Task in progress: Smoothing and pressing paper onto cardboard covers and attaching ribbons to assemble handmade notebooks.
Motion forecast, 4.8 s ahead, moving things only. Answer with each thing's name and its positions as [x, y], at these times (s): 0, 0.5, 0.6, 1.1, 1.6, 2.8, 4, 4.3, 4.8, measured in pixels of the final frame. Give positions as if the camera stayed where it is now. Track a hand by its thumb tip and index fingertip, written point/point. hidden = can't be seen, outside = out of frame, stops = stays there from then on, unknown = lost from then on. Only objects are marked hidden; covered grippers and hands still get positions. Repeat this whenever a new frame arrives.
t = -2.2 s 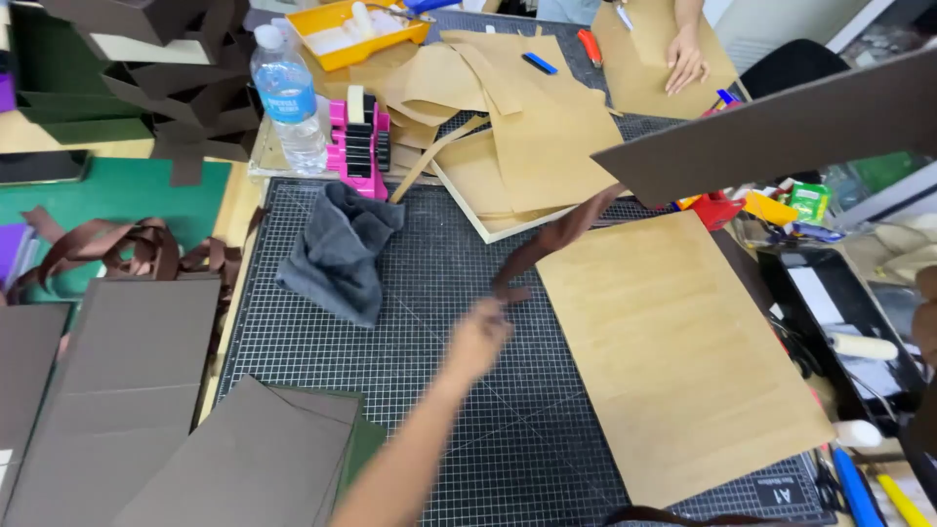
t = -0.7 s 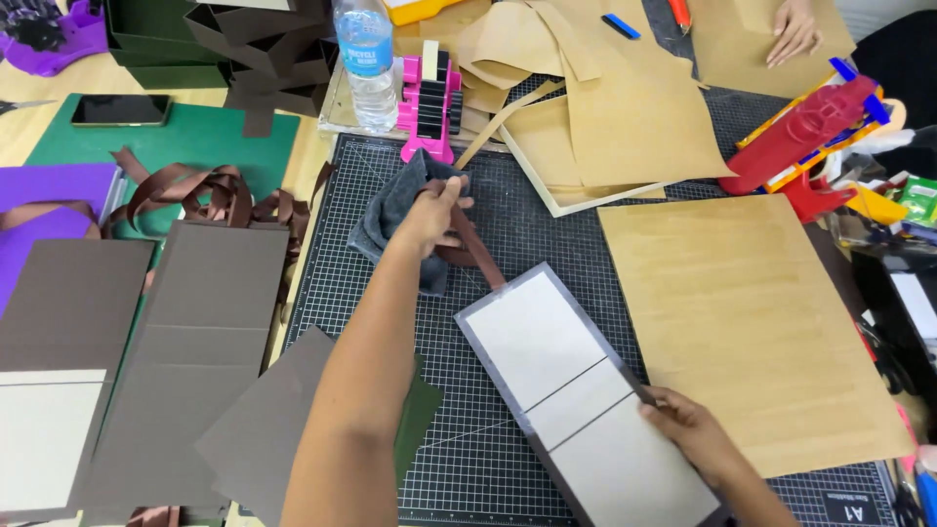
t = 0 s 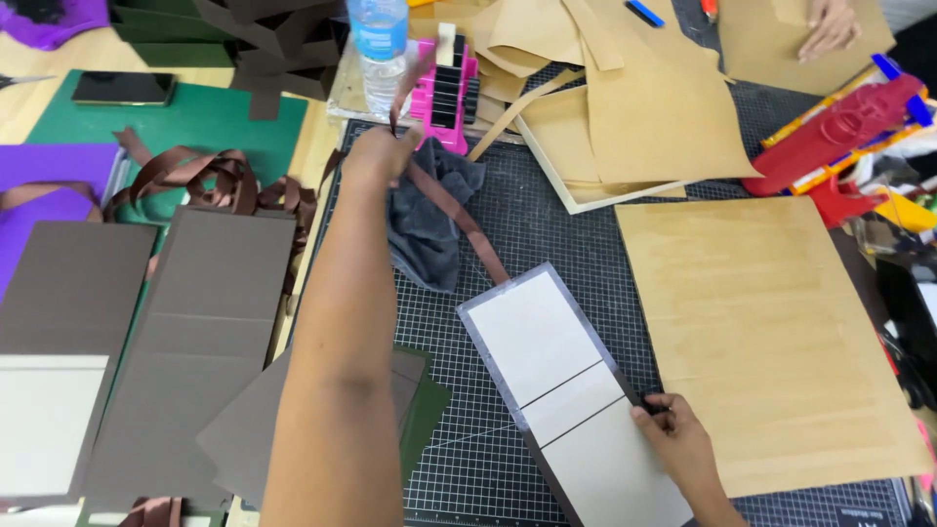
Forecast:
dark brown paper sheet: [252, 432] [252, 432] [252, 432] outside outside outside [486, 523] [516, 469] [551, 370]
left hand: [419, 125]/[401, 155] [341, 336]/[320, 304] [357, 409]/[311, 357] [355, 445]/[351, 416] [384, 458]/[361, 425] outside/[353, 481] [434, 392]/[421, 359] [436, 345]/[441, 345] [377, 293]/[406, 317]
right hand: [637, 409]/[647, 404] [640, 409]/[655, 389] [638, 409]/[653, 390] [629, 419]/[651, 393] [586, 447]/[599, 410] [524, 496]/[511, 415] [577, 406]/[570, 401] [590, 395]/[580, 388] [602, 357]/[598, 351]

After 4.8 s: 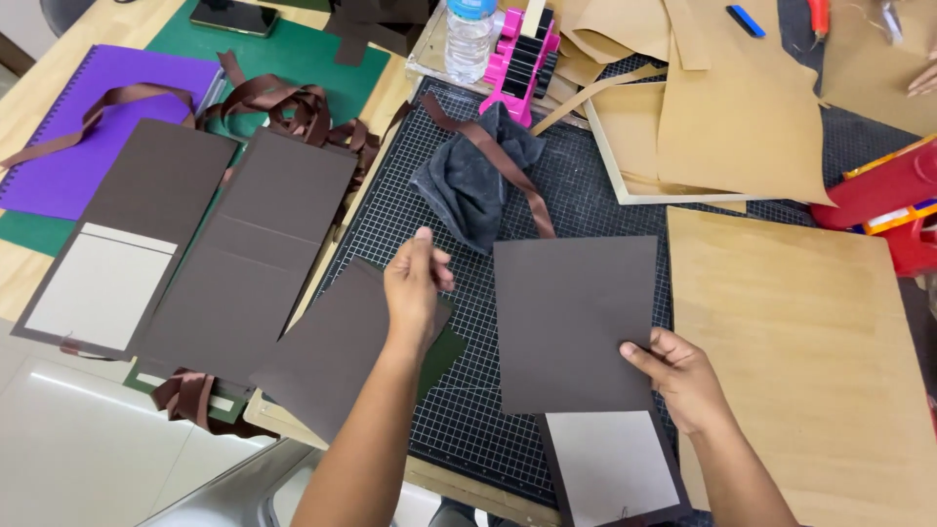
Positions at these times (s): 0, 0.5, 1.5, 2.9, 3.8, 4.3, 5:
brown cardboard notebook cover with ribbon: [603, 436] [603, 436] [577, 267] [561, 334] stops
dark brown paper sheet: [575, 325] [650, 300] [605, 372] [612, 333] [587, 319] stops
left hand: [424, 233]/[446, 261] [583, 370]/[582, 341] [535, 275]/[552, 260] [477, 231]/[480, 208] [481, 275]/[497, 264] stops
right hand: [625, 348]/[623, 343] [627, 368]/[638, 357] [661, 379]/[653, 372] [658, 340]/[650, 330] [629, 321]/[632, 317] [626, 322]/[631, 319] [630, 323]/[641, 321]

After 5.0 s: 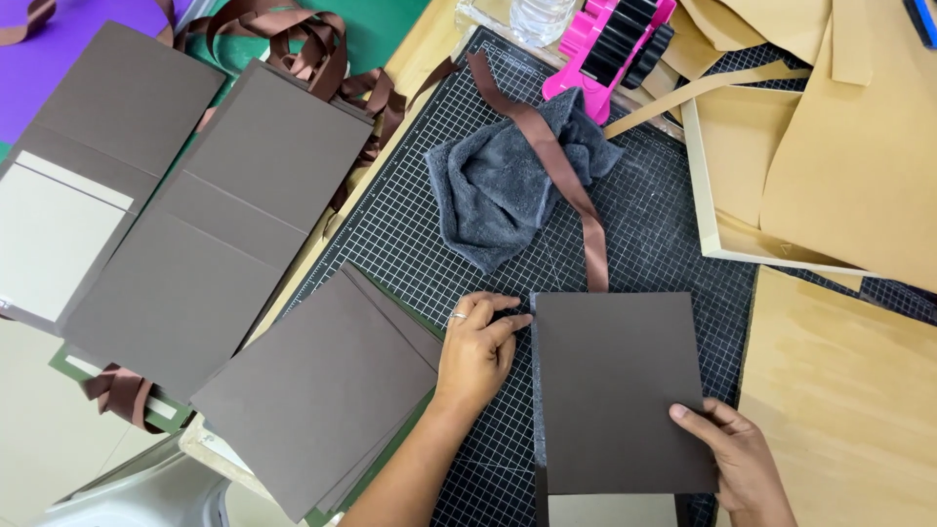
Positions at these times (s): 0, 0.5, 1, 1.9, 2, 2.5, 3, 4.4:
left hand: [506, 324]/[530, 316] [512, 324]/[531, 318] [513, 324]/[534, 317] [516, 323]/[536, 314] [517, 323]/[537, 310] [522, 327]/[537, 301] [520, 327]/[535, 300] [542, 302]/[539, 289]

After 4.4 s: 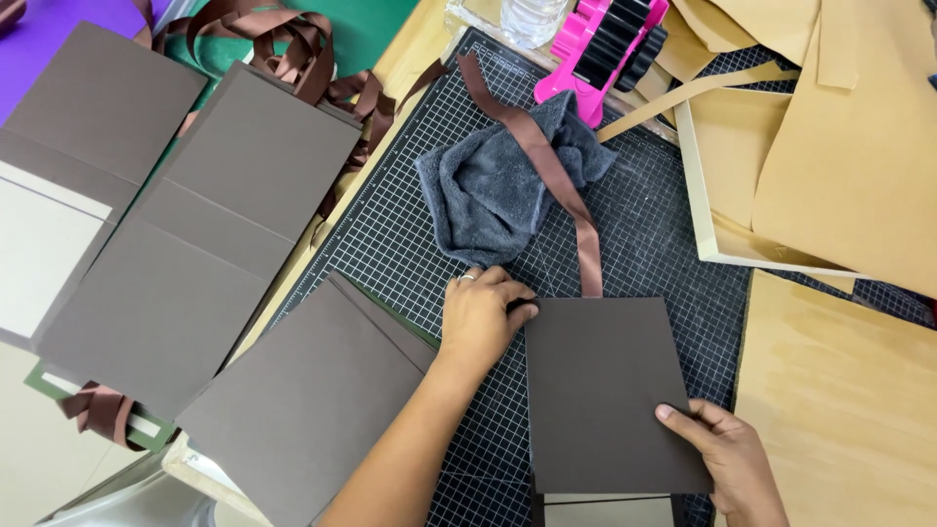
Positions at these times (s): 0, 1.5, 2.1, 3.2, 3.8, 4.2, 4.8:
left hand: [534, 310]/[531, 295] [531, 296]/[529, 301] [532, 297]/[529, 300] [526, 289]/[527, 293] [533, 317]/[528, 272] [548, 386]/[561, 357] [553, 419]/[556, 378]
right hand: [660, 406]/[676, 412] [658, 407]/[671, 412] [661, 408]/[670, 402] [664, 417]/[673, 397] [635, 470]/[645, 468] [601, 474]/[595, 492] [582, 475]/[576, 487]

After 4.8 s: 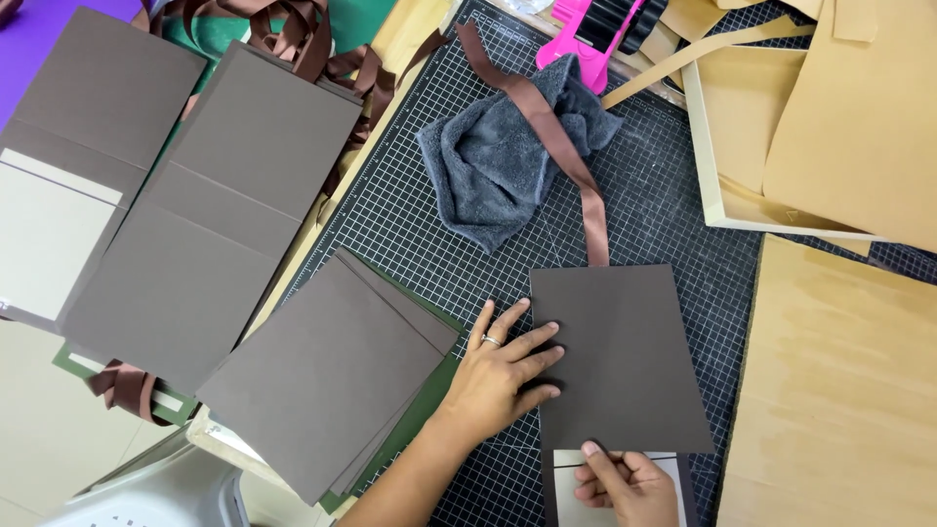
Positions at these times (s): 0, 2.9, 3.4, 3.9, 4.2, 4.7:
grey-blue cloth: [507, 154] [507, 154] [507, 154] [503, 151] [523, 113] [179, 35]
left hand: [559, 390]/[561, 350] [661, 281]/[654, 261] [667, 259]/[653, 266] [508, 224]/[497, 186] [453, 143]/[455, 140] outside

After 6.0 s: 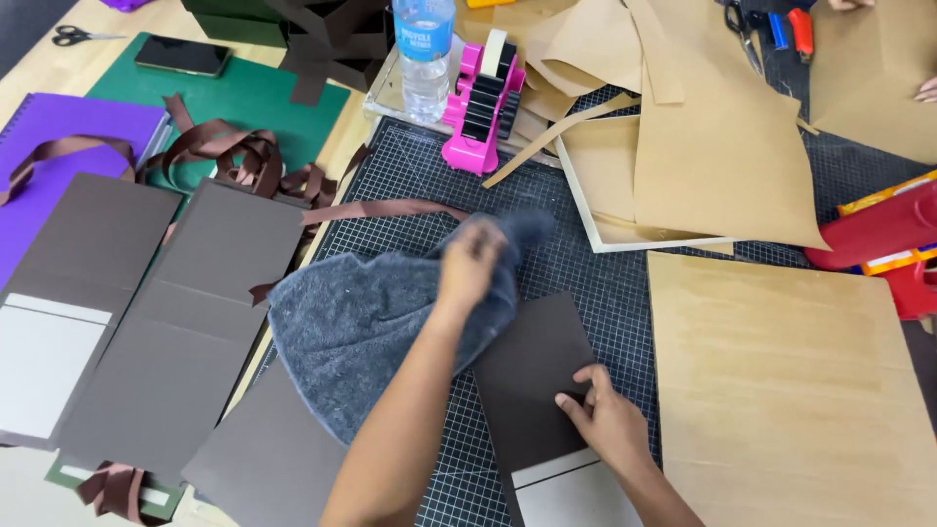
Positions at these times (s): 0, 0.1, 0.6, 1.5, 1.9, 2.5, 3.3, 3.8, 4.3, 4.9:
brown cardboard notebook cover with ribbon: [553, 460] [553, 460] [553, 460] [553, 451] [559, 458] [564, 485] [580, 471] [563, 451] [567, 469] [558, 458]
dark brown paper sheet: [537, 381] [537, 381] [537, 381] [532, 374] [539, 378] [549, 410] [569, 389] [561, 363] [555, 383] [572, 369]
grey-blue cloth: [392, 322] [386, 318] [429, 320] [388, 356] [387, 357] [425, 327] [402, 309] [423, 305] [414, 315] [422, 319]
left hand: [500, 238]/[500, 228] [498, 220]/[497, 206] [571, 297]/[578, 287] [476, 387]/[475, 372] [469, 384]/[471, 390] [521, 346]/[500, 314] [454, 296]/[452, 307] [512, 317]/[503, 298] [471, 366]/[474, 339] [517, 348]/[498, 339]
right hand: [561, 396]/[581, 383] [561, 397]/[582, 383] [559, 398]/[581, 393] [561, 359]/[601, 331] [567, 349]/[578, 340] [579, 373]/[568, 341] [622, 373]/[620, 335] [613, 336]/[608, 310] [604, 351]/[603, 320] [627, 346]/[623, 317]

